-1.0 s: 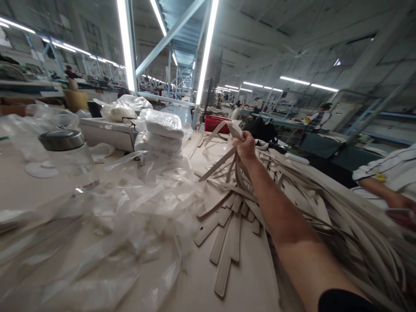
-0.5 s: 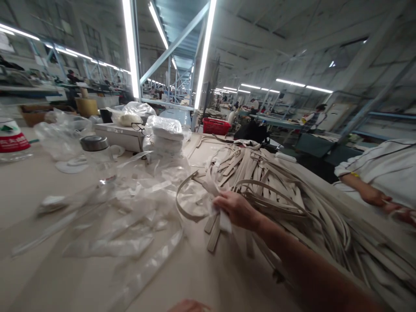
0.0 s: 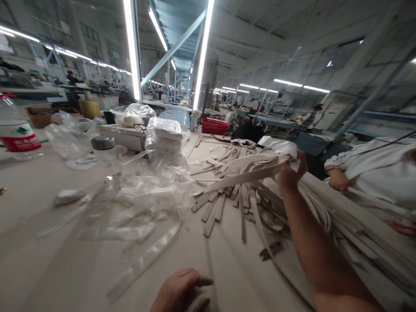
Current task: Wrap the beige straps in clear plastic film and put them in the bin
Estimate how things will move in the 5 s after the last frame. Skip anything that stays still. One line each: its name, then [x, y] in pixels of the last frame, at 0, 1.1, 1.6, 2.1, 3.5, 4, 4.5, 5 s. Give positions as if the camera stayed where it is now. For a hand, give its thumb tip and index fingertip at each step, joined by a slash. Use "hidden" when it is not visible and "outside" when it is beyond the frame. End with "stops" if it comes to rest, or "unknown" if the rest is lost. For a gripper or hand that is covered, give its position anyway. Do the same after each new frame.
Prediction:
beige strap: [244, 177] [186, 249] stops
clear plastic sleeve: hidden hidden [184, 168] [169, 152] outside outside outside outside
right hand: [277, 158]/[272, 151] [187, 162]/[189, 159] [189, 167]/[193, 166] [180, 158]/[181, 160] unknown

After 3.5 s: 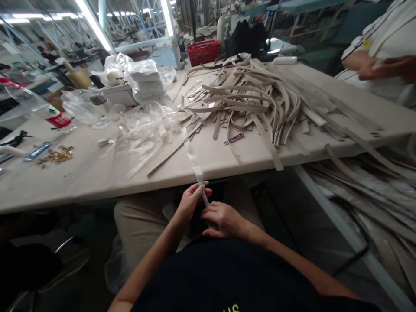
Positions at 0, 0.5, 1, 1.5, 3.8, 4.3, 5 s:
beige strap: [177, 149] [177, 149] [177, 149] [177, 149] hidden [192, 196] [179, 198]
clear plastic sleeve: [194, 165] [184, 172] [198, 174] [212, 178] hidden [160, 195] [164, 198]
left hand: [204, 185]/[207, 184] [195, 183]/[199, 185] [216, 202]/[217, 213] [198, 206]/[201, 205] [182, 202]/[180, 200] [158, 194]/[160, 194] [162, 194]/[165, 197]
right hand: [202, 236]/[201, 222] [214, 223]/[206, 218] [195, 192]/[190, 195] [220, 142]/[213, 150] unknown

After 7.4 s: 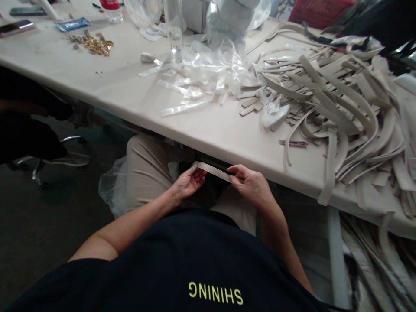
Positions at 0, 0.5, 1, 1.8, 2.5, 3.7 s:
beige strap: [216, 172] [222, 178] [222, 178] [237, 201] [222, 190] [227, 216]
clear plastic sleeve: [193, 166] [200, 170] [200, 171] [203, 177] [211, 186] [227, 218]
left hand: [197, 166]/[200, 167] [207, 171]/[209, 172] [207, 173]/[209, 174] [208, 175]/[213, 179] [220, 184]/[221, 191] [210, 172]/[214, 184]
right hand: [230, 177]/[226, 172] [237, 182]/[232, 178] [233, 188]/[230, 180] [273, 220]/[261, 218] [224, 188]/[214, 187] [326, 218]/[303, 220]

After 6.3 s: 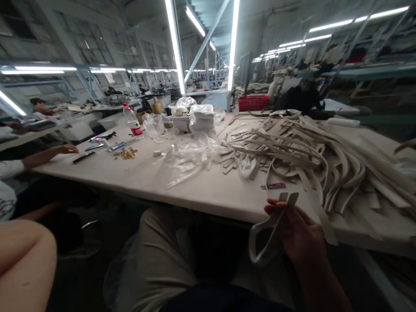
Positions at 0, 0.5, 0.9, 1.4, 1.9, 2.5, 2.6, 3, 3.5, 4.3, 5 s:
beige strap: [260, 251] [254, 242] [264, 251] [264, 288] outside hidden hidden hidden hidden hidden hidden
clear plastic sleeve: [258, 257] [250, 251] [259, 263] [257, 293] outside outside outside outside hidden hidden hidden
right hand: [287, 207]/[279, 204] [286, 203]/[273, 204] [314, 222]/[291, 215] [388, 267]/[338, 248] unknown

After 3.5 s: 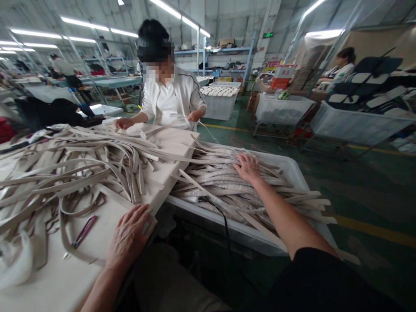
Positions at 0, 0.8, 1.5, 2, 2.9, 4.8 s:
left hand: [152, 222]/[151, 212] [152, 223]/[152, 217] [154, 222]/[153, 217] [152, 222]/[152, 216] [147, 226]/[150, 216] outside
right hand: [234, 164]/[235, 157] [194, 162]/[197, 158] [189, 180]/[191, 176] [186, 170]/[187, 164] [229, 157]/[235, 158] [81, 221]/[70, 228]

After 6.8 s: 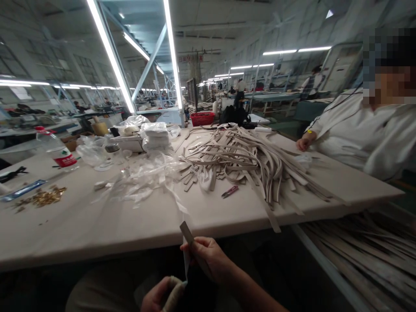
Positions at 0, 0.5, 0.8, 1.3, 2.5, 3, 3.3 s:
beige strap: [190, 239] [180, 242] [186, 225] [179, 224] [204, 214] [204, 273] [206, 269]
clear plastic sleeve: [183, 217] [186, 222] [188, 237] [183, 242] [193, 232] [189, 223] [188, 228]
right hand: [190, 240]/[182, 248] [183, 248]/[181, 256] [188, 236]/[185, 241] [181, 231]/[179, 234] [203, 221]/[200, 228] [213, 283]/[227, 305] [208, 273]/[218, 294]

